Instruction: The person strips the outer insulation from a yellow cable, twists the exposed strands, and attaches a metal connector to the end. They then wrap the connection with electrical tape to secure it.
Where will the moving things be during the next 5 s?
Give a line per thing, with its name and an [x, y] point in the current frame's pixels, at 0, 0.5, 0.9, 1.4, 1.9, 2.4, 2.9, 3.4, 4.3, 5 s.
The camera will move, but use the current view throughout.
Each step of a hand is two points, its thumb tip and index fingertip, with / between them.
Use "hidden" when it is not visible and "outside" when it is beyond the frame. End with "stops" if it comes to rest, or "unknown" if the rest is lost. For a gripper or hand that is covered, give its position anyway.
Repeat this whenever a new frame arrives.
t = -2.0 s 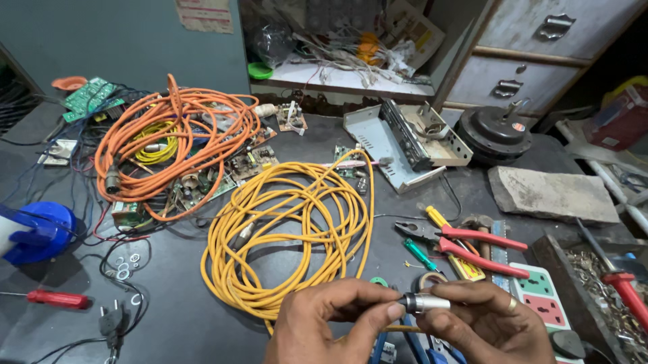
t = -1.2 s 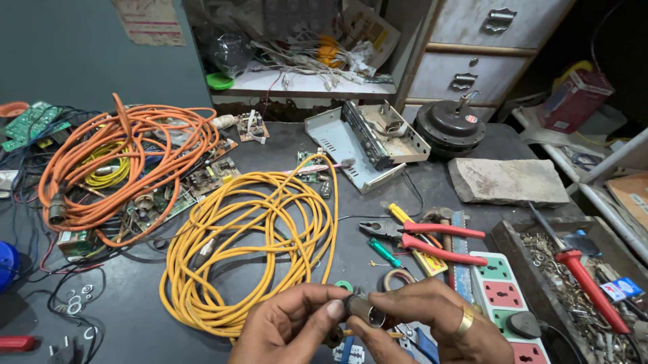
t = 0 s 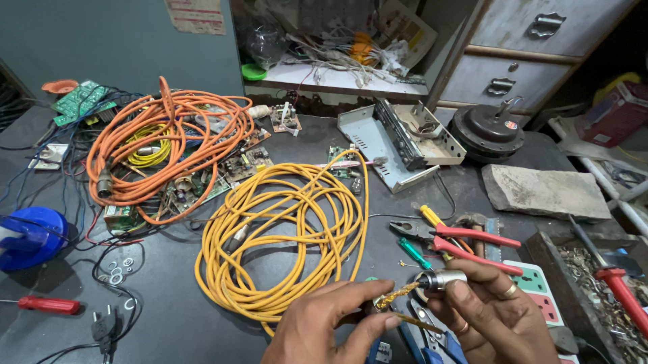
silver metal connector: [440, 279] [416, 292] [417, 299] [437, 287] [443, 288] [447, 288] [442, 293] [440, 296] [419, 293] [358, 271]
left hand: [387, 322]/[386, 287] [396, 312]/[388, 286] [400, 320]/[399, 287] [391, 321]/[386, 290] [389, 325]/[386, 292] [390, 313]/[386, 262] [400, 318]/[397, 290] [399, 320]/[394, 297] [396, 302]/[398, 284] [338, 265]/[357, 251]
right hand: [462, 292]/[454, 267] [439, 303]/[429, 281] [433, 311]/[428, 288] [453, 304]/[451, 265] [456, 302]/[455, 267] [457, 301]/[455, 264] [453, 307]/[448, 271] [451, 309]/[447, 274] [431, 318]/[431, 261] [380, 317]/[380, 294]

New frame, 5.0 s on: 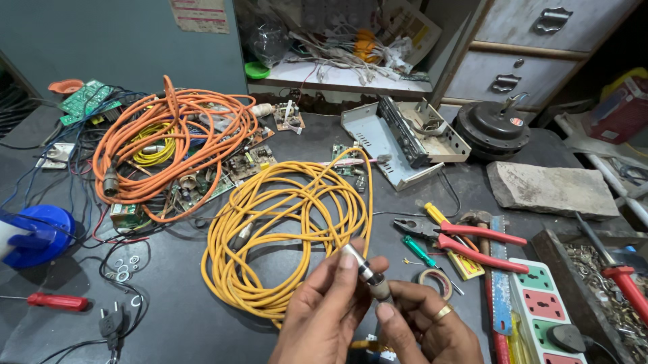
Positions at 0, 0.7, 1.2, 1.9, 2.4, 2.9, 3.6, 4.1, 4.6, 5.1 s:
yellow cable: [286, 237] [292, 238] [298, 243] stops
silver metal connector: [363, 268] [371, 268] [372, 270] [380, 278] [381, 280] [387, 281] stops
left hand: [344, 261]/[362, 248] [362, 271]/[361, 252] [370, 276]/[366, 245] [374, 280]/[374, 260] [372, 283]/[370, 259] [381, 284]/[381, 265] [382, 290]/[383, 269] [384, 287]/[383, 268] [381, 287]/[382, 268] [386, 287]/[387, 267]
right hand: [386, 313]/[386, 290] [398, 307]/[397, 286] [398, 307]/[400, 282] [398, 308]/[404, 288] [399, 309]/[401, 295] [407, 306]/[405, 296] [411, 308]/[404, 302] [403, 301]/[399, 299] [406, 307]/[401, 305] [400, 309]/[398, 302]

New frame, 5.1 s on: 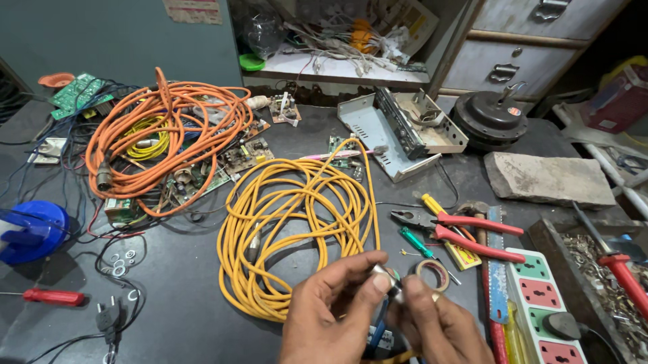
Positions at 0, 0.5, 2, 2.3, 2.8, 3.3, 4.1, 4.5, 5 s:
silver metal connector: [386, 277] [383, 279] [421, 240] hidden hidden hidden hidden hidden hidden
left hand: [384, 280]/[385, 260] [381, 282]/[374, 256] [394, 326]/[393, 307] [389, 312]/[392, 283] [385, 328]/[397, 306] [370, 308]/[358, 301] [356, 306]/[363, 303] [367, 309]/[374, 320] [368, 309]/[356, 305]
right hand: [398, 301]/[396, 294] [407, 298]/[399, 299] [453, 260]/[426, 259] [414, 298]/[410, 284] [400, 321]/[390, 299] [399, 314]/[401, 291] [393, 309]/[399, 304] [393, 307]/[397, 267] [393, 312]/[390, 292]

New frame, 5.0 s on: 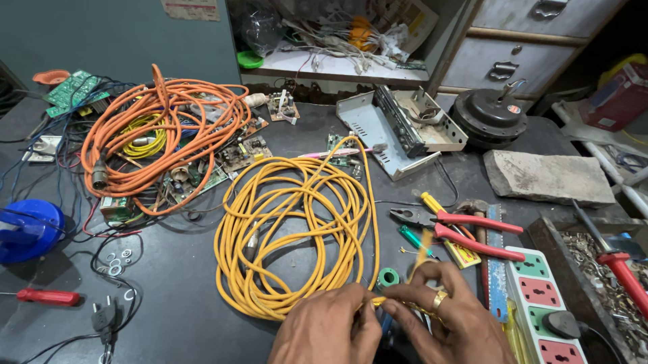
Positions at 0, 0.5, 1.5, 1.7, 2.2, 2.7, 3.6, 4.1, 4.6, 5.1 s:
left hand: [369, 308]/[357, 304] [365, 304]/[357, 296] [376, 319]/[369, 308] [378, 318]/[374, 311] [377, 318]/[369, 305] [384, 287]/[375, 278] [372, 282]/[368, 288] [367, 293]/[370, 288] [369, 297]/[375, 291] [385, 312]/[377, 299]
right hand: [393, 311]/[391, 291] [390, 319]/[389, 298] [398, 319]/[398, 302] [399, 315]/[400, 294] [402, 314]/[393, 305] [407, 292]/[400, 308] [388, 313]/[390, 307] [398, 309]/[396, 297] [394, 317]/[396, 299] [397, 323]/[398, 317]

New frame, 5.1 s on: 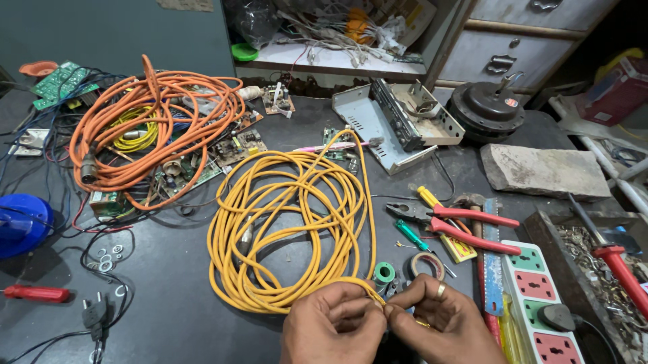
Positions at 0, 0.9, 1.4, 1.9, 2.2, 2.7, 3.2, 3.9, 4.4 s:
left hand: [382, 306]/[374, 293] [368, 284]/[375, 287] [372, 293]/[373, 285] [372, 299]/[378, 286] [371, 288]/[375, 286] [378, 294]/[380, 287] [375, 296]/[377, 287] [376, 301]/[379, 293] [381, 301]/[376, 282]
right hand: [394, 316]/[395, 310] [394, 317]/[398, 298] [397, 311]/[399, 301] [400, 304]/[398, 304] [394, 307]/[395, 297] [397, 309]/[399, 303] [400, 311]/[398, 307] [403, 310]/[402, 309] [403, 311]/[401, 312]

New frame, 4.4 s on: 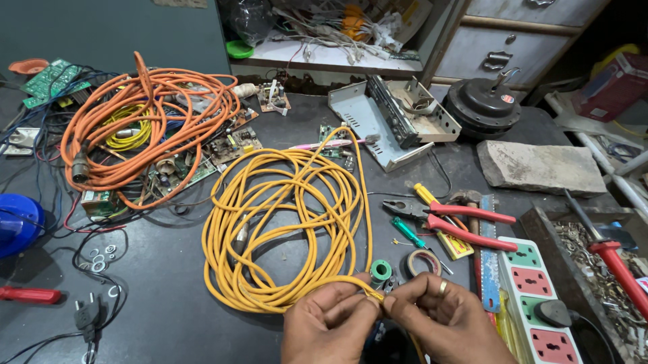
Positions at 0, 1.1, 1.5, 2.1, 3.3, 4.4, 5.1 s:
left hand: [374, 296]/[370, 278] [368, 285]/[357, 271] [365, 281]/[353, 270] [366, 290]/[354, 266] [363, 281]/[352, 265] [370, 291]/[352, 260] [375, 305]/[361, 259]
right hand: [396, 306]/[395, 307] [390, 308]/[385, 318] [390, 308]/[387, 300] [391, 308]/[393, 295] [391, 303]/[387, 293] [392, 311]/[391, 298] [397, 306]/[395, 315]

